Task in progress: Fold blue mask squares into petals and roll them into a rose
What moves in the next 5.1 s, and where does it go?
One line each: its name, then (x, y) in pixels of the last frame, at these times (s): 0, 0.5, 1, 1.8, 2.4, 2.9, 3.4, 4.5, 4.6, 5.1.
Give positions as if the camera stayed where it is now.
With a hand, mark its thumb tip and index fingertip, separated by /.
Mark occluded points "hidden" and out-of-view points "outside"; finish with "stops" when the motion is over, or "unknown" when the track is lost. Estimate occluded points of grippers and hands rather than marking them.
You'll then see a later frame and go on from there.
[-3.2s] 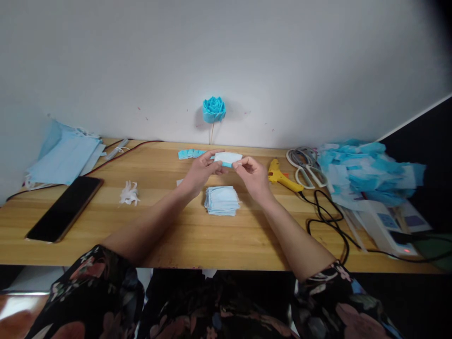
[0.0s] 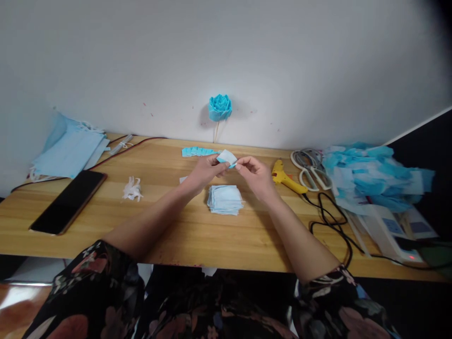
blue and white mask square: (227, 158) (229, 157) (230, 161) (233, 166) (231, 172) (231, 170) (227, 165) (230, 169) (230, 167) (229, 161)
left hand: (231, 164)/(229, 166) (232, 167)/(229, 167) (229, 169)/(229, 169) (230, 168)/(225, 174) (231, 167)/(229, 174) (232, 164)/(227, 174) (226, 157)/(224, 164) (229, 161)/(227, 168) (229, 159)/(225, 167) (226, 156)/(224, 163)
right hand: (235, 165)/(235, 166) (238, 163)/(236, 155) (234, 167)/(234, 168) (237, 163)/(233, 158) (237, 167)/(235, 166) (242, 166)/(232, 167) (244, 158)/(239, 149) (236, 163)/(236, 166) (240, 161)/(238, 157) (225, 172)/(229, 166)

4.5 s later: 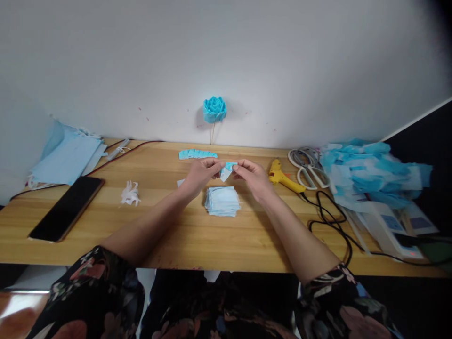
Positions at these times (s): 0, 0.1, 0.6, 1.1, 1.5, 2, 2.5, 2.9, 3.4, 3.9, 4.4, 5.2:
blue and white mask square: (227, 170) (226, 168) (225, 162) (228, 161) (228, 163) (229, 165) (229, 166) (233, 165) (230, 166) (229, 169) (224, 160) (219, 163)
yellow hot glue gun: (281, 176) (281, 176) (281, 176) (281, 176) (281, 176) (281, 176) (281, 176) (281, 176) (281, 176) (281, 176) (281, 176) (294, 162)
left hand: (226, 162)/(223, 170) (225, 160)/(222, 168) (222, 157)/(220, 165) (224, 160)/(223, 166) (226, 162)/(224, 169) (224, 163)/(221, 172) (224, 164)/(221, 172) (224, 157)/(224, 168) (229, 164)/(225, 171) (229, 166)/(225, 172) (223, 160)/(218, 166) (216, 163)/(211, 170)
right hand: (232, 165)/(233, 167) (236, 162)/(234, 158) (221, 173)/(225, 167) (233, 167)/(232, 167) (233, 165)/(234, 167) (231, 165)/(230, 157) (229, 165)/(228, 161) (234, 162)/(234, 164) (232, 163)/(232, 167) (233, 163)/(234, 167) (279, 153)/(275, 146) (288, 162)/(275, 161)

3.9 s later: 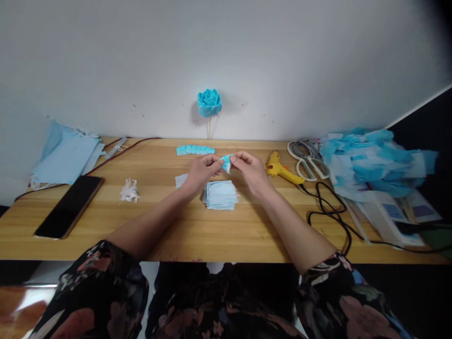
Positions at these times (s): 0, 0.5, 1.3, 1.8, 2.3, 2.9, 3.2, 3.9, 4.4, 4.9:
blue and white mask square: (226, 163) (221, 154) (215, 157) (216, 163) (215, 162) (214, 162) (214, 162) (214, 163) (211, 159) (209, 154)
yellow hot glue gun: (280, 169) (280, 169) (289, 152) (257, 168) (270, 157) (293, 144) (292, 139) (280, 143) (283, 146) (270, 145)
left hand: (226, 160)/(222, 166) (220, 154)/(215, 161) (212, 157)/(208, 164) (214, 161)/(211, 170) (212, 161)/(207, 170) (211, 161)/(206, 170) (211, 162)/(207, 170) (211, 163)/(207, 172) (208, 160)/(204, 170) (206, 155)/(201, 165)
right hand: (230, 156)/(231, 160) (277, 145)/(272, 138) (284, 153)/(272, 153) (264, 169)/(246, 164) (286, 151)/(259, 153) (287, 153)/(281, 147) (287, 152)/(281, 148) (274, 164)/(275, 157) (279, 162)/(269, 160) (267, 159)/(257, 161)

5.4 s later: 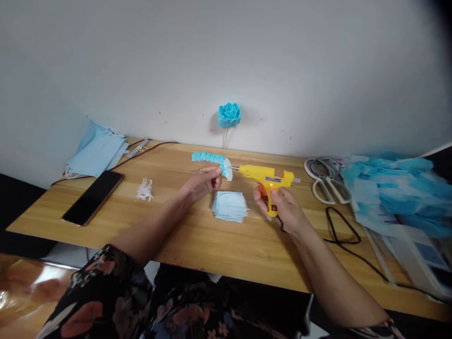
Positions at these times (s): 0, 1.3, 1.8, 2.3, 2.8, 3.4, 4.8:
right hand: (270, 188)/(256, 197) (264, 189)/(262, 205) (263, 191)/(263, 206) (259, 193)/(260, 204) (272, 188)/(258, 189) (269, 182)/(257, 190) (269, 179)/(253, 189)

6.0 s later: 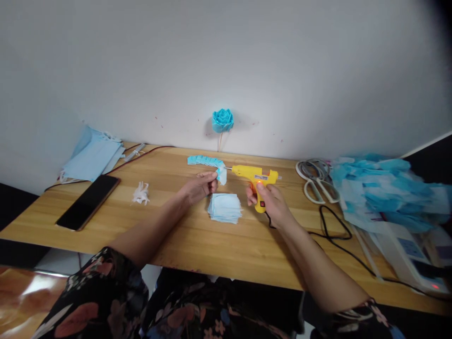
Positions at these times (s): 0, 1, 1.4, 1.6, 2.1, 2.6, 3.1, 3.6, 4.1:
blue and white mask square: (222, 173) (221, 173) (219, 170) (218, 169) (219, 170) (218, 169) (216, 168) (213, 164) (218, 168)
yellow hot glue gun: (256, 177) (256, 178) (253, 181) (253, 180) (251, 182) (250, 183) (242, 190) (262, 175) (271, 178)
left hand: (220, 172)/(214, 183) (219, 173)/(214, 182) (217, 169)/(210, 178) (216, 168)/(210, 175) (216, 169)/(211, 177) (215, 167)/(211, 175) (214, 166)/(209, 174) (210, 163)/(205, 173) (215, 166)/(210, 175)
right hand: (257, 182)/(249, 193) (253, 183)/(254, 200) (251, 188)/(249, 201) (253, 186)/(248, 200) (250, 187)/(251, 204) (248, 191)/(252, 205) (242, 200)/(244, 205) (263, 177)/(252, 181) (273, 176)/(279, 191)

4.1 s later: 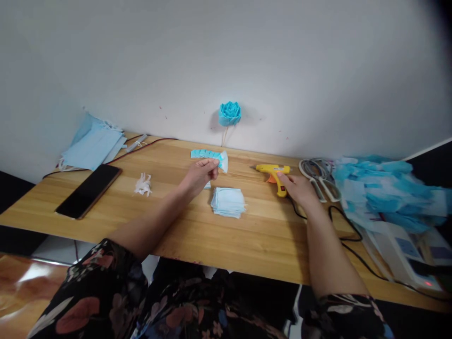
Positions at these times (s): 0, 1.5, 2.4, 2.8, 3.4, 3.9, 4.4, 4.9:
blue and white mask square: (223, 162) (233, 174) (237, 180) (233, 184) (227, 170) (231, 172) (234, 174) (234, 175)
left hand: (220, 159)/(214, 169) (232, 172)/(224, 180) (233, 171)/(227, 183) (235, 179)/(230, 180) (226, 165)/(223, 168) (232, 169)/(227, 172) (235, 172)/(230, 173) (234, 172)/(228, 179)
right hand: (277, 173)/(281, 188) (249, 167)/(244, 156) (241, 179)/(235, 162) (236, 181)/(230, 165) (231, 183)/(231, 173) (236, 177)/(236, 176) (237, 177)/(241, 157) (236, 177)/(236, 159)

